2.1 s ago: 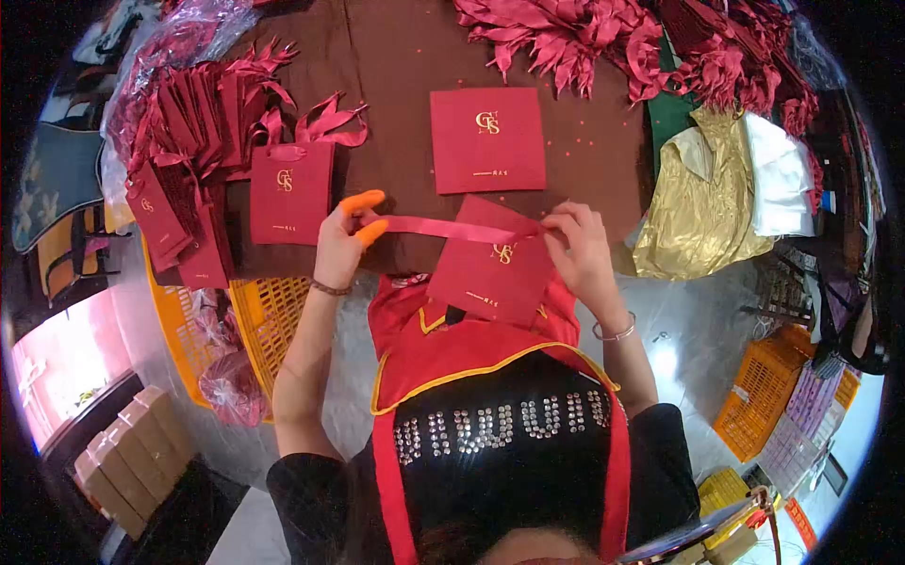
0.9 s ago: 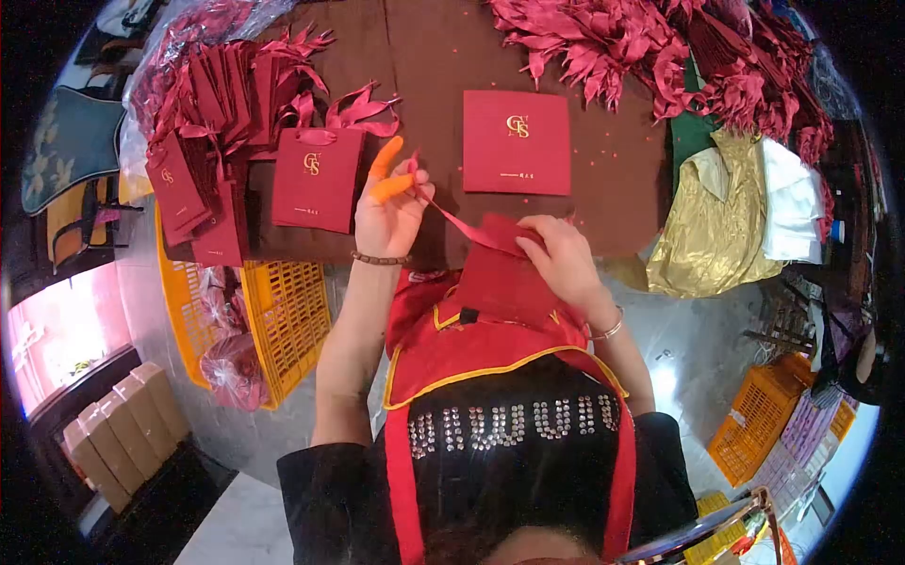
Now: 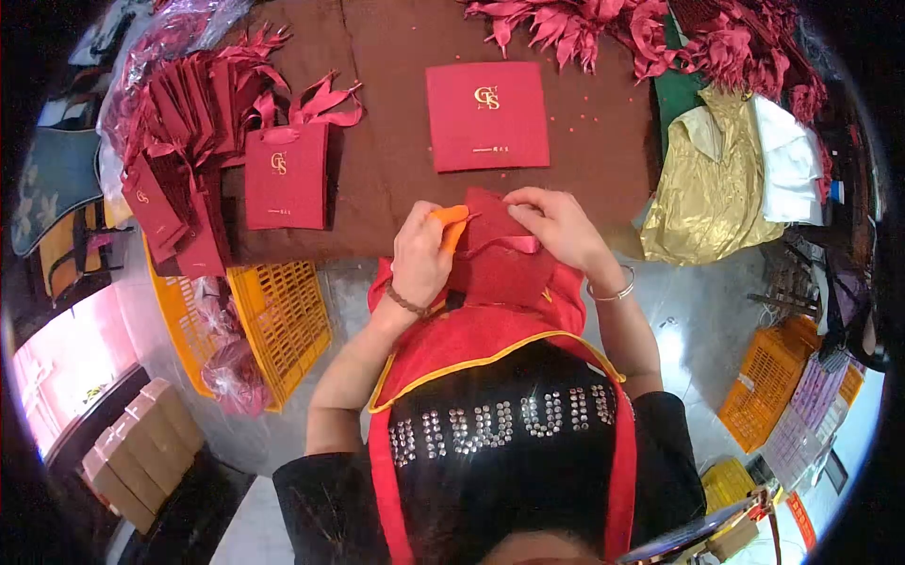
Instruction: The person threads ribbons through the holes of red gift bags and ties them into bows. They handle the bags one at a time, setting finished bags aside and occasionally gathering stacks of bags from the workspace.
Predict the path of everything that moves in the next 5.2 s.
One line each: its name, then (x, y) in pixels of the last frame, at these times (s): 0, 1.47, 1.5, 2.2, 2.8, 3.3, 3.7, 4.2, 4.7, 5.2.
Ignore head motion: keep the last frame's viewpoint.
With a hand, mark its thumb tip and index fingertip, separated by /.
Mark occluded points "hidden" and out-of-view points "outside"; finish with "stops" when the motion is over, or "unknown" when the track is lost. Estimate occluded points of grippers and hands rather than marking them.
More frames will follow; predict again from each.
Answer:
red gift bag with gold logo: (505, 256) (508, 271) (508, 271) (503, 274) (487, 278) (486, 277) (486, 278) (482, 280) (493, 267) (486, 268)
red satin ribbon: (492, 243) (511, 248) (511, 248) (481, 253) (455, 257) (451, 268) (450, 275) (466, 280) (481, 294) (473, 284)
left hand: (457, 225)/(459, 211) (481, 227)/(479, 193) (481, 227)/(480, 193) (487, 221)/(487, 197) (475, 239)/(463, 235) (479, 248)/(463, 241) (479, 253)/(476, 250) (494, 217)/(493, 214) (512, 206)/(513, 212) (539, 191)/(532, 189)
right hand: (514, 212)/(512, 203) (514, 215)/(507, 205) (514, 216)/(507, 205) (508, 227)/(504, 211) (497, 258)/(497, 245) (498, 267)/(496, 256) (496, 269)/(492, 255) (496, 271)/(489, 260) (543, 259)/(551, 224) (521, 265)/(518, 221)

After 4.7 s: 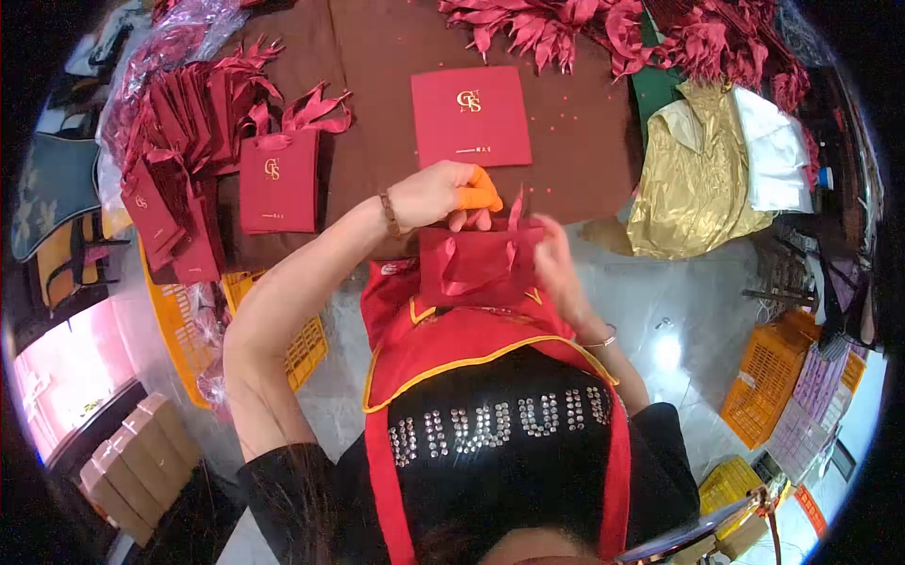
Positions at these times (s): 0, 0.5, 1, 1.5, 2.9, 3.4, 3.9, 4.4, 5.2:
red gift bag with gold logo: (479, 264) (473, 265) (464, 264) (471, 258) (513, 264) (515, 257) (512, 261) (505, 273) (487, 254)
red satin ribbon: (467, 287) (460, 280) (457, 274) (483, 217) (501, 167) (507, 159) (509, 166) (494, 173) (480, 161)
red satin ribbon: hidden hidden hidden hidden hidden (486, 37) (354, 39) (390, 189) (353, 179)
left hand: (493, 199)/(495, 206) (520, 186)/(515, 186) (498, 191)/(490, 195) (449, 103)/(448, 79) (469, 189)/(466, 180) (473, 57)/(480, 52) (205, 58)/(242, 18) (383, 108)/(408, 113) (468, 201)/(472, 203)
right hand: (528, 253)/(535, 220) (507, 261)/(503, 218) (482, 290)/(481, 238) (486, 292)/(477, 246) (541, 238)/(544, 219) (543, 227)/(545, 206) (539, 233)/(546, 210) (551, 248)/(547, 226) (525, 235)/(531, 214)

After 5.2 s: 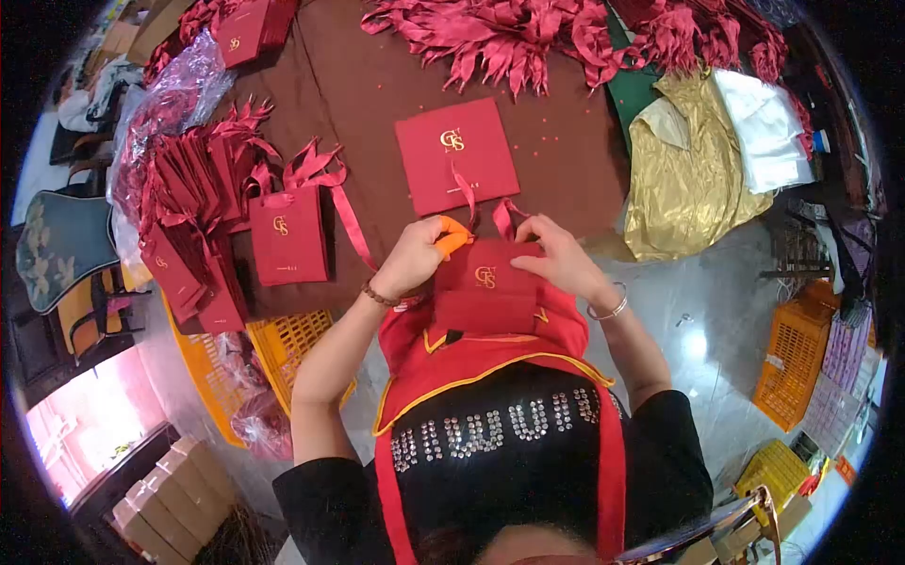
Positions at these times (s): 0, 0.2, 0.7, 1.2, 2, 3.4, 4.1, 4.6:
red gift bag with gold logo: (486, 285) (486, 288) (486, 291) (497, 298) (506, 293) (508, 304) (489, 299) (492, 299)
red satin ribbon: (468, 198) (468, 197) (469, 201) (467, 201) (469, 202) (459, 208) (450, 199) (454, 201)
red satin ribbon: (353, 230) (354, 232) (355, 235) (380, 249) (388, 252) (398, 258) (433, 294) (468, 290)
left hand: (462, 238)/(467, 239) (461, 238)/(464, 239) (466, 244)/(468, 242) (491, 266)/(496, 256) (498, 263)/(500, 254) (505, 267)/(507, 244) (498, 263)/(494, 260) (509, 253)/(504, 255)
right hand: (520, 262)/(523, 242) (519, 272)/(523, 246) (529, 262)/(529, 253) (526, 249)/(529, 261) (527, 250)/(527, 259) (525, 276)/(524, 260) (519, 279)/(517, 268) (526, 275)/(529, 264)

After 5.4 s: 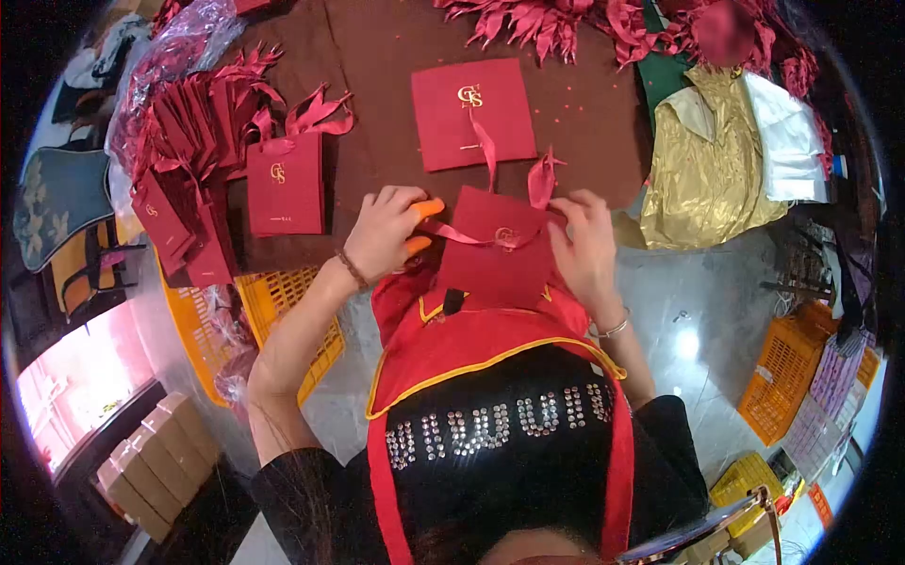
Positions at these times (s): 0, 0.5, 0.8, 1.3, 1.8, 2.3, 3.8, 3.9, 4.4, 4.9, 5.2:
red gift bag with gold logo: (498, 249) (494, 256) (492, 254) (491, 257) (496, 261) (498, 263) (476, 275) (474, 276) (475, 268) (487, 265) (482, 266)
red satin ribbon: (488, 150) (485, 150) (484, 149) (481, 154) (484, 156) (485, 159) (468, 175) (470, 175) (488, 157) (505, 203) (500, 204)
red satin ribbon: (467, 237) (425, 233) (420, 209) (442, 223) (486, 242) (497, 249) (444, 265) (446, 265) (459, 253) (458, 264) (454, 266)
left hand: (424, 232)/(437, 208) (392, 239)/(400, 222) (361, 206)/(368, 188) (360, 197)/(369, 162) (466, 226)/(465, 215) (470, 219)/(472, 210) (461, 235)/(458, 230) (466, 235)/(461, 231) (478, 193)/(476, 192) (475, 193)/(481, 190) (479, 183)/(487, 177)
right hand: (555, 223)/(558, 201) (509, 208)/(503, 196) (505, 208)/(501, 195) (502, 212)/(501, 197) (502, 210)/(502, 199) (503, 212)/(503, 202) (488, 250)/(484, 237) (486, 252)/(485, 241) (487, 240)/(484, 227) (503, 289)/(505, 249) (499, 291)/(501, 248)

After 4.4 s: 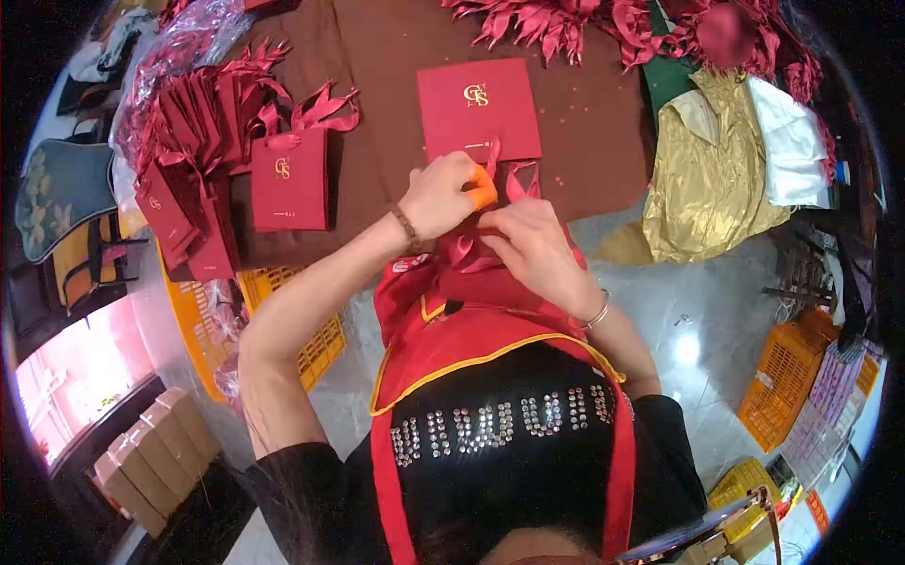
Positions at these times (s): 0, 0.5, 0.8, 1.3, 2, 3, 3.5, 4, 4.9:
red gift bag with gold logo: (478, 266) (488, 264) (483, 264) (478, 263) (477, 263) (276, 180) stops
red gift bag with gold logo: (478, 110) (478, 110) (478, 110) (478, 110) (478, 110) (478, 110) (473, 111) (497, 165) (514, 167)
red satin ribbon: (493, 155) (509, 202) (504, 203) (503, 202) (465, 175) (313, 111) hidden hidden hidden
red satin ribbon: (462, 251) (461, 262) (457, 264) (452, 255) (495, 182) (287, 116) hidden hidden hidden
left hand: (482, 192)/(480, 191) (480, 191)/(485, 188) (483, 181)/(492, 176) (506, 167)/(512, 170) (500, 131)/(500, 124) (307, 175)/(283, 153) (435, 110)/(405, 86) (453, 168)/(435, 149) (492, 51)/(481, 39)
right hand: (491, 238)/(488, 226) (506, 288)/(508, 249) (502, 290)/(504, 248) (498, 290)/(495, 248) (500, 287)/(494, 247) (509, 226)/(504, 213) (529, 175)/(540, 139) (553, 182)/(579, 133) (557, 158)/(559, 129)

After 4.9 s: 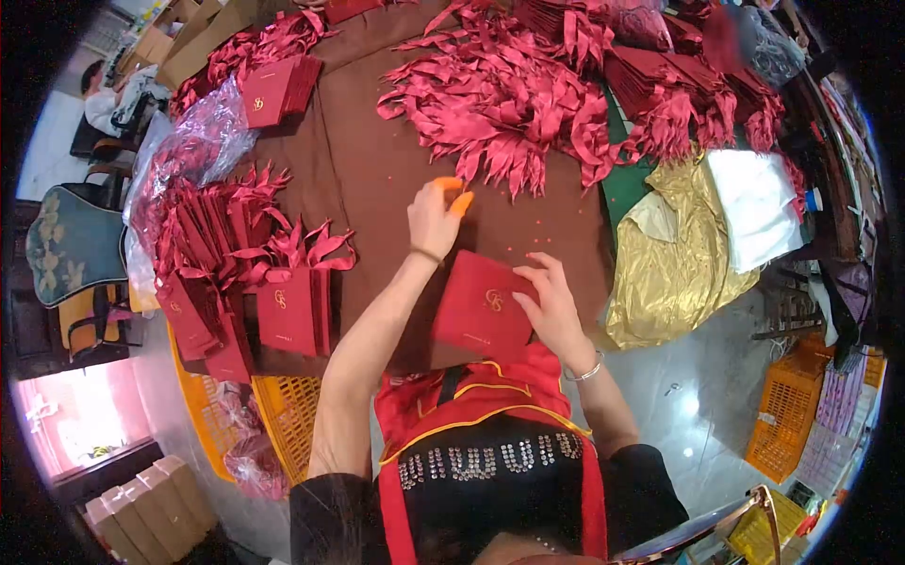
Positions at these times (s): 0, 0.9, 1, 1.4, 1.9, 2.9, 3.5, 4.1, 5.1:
red gift bag with gold logo: (485, 305) (480, 356) (477, 359) (483, 360) (464, 359) (464, 386) (484, 386) (490, 390) (490, 395)
red satin ribbon: (471, 172) (418, 243) (419, 239) (462, 163) (440, 204) (391, 308) (397, 309) (398, 315) (397, 322)
left hand: (464, 195)/(454, 184) (357, 332)/(350, 318) (363, 315)/(353, 297) (460, 177)/(449, 168) (451, 301)/(451, 288) (444, 348)/(442, 338) (471, 362)/(474, 352) (476, 370)/(478, 360) (486, 371)/(487, 360)
right hand: (520, 297)/(520, 272) (507, 341)/(513, 326) (504, 343)/(510, 329) (507, 347)/(511, 335) (493, 332)/(493, 326) (502, 358)/(503, 352) (498, 362)/(502, 349) (500, 362)/(501, 354) (503, 368)/(507, 359)

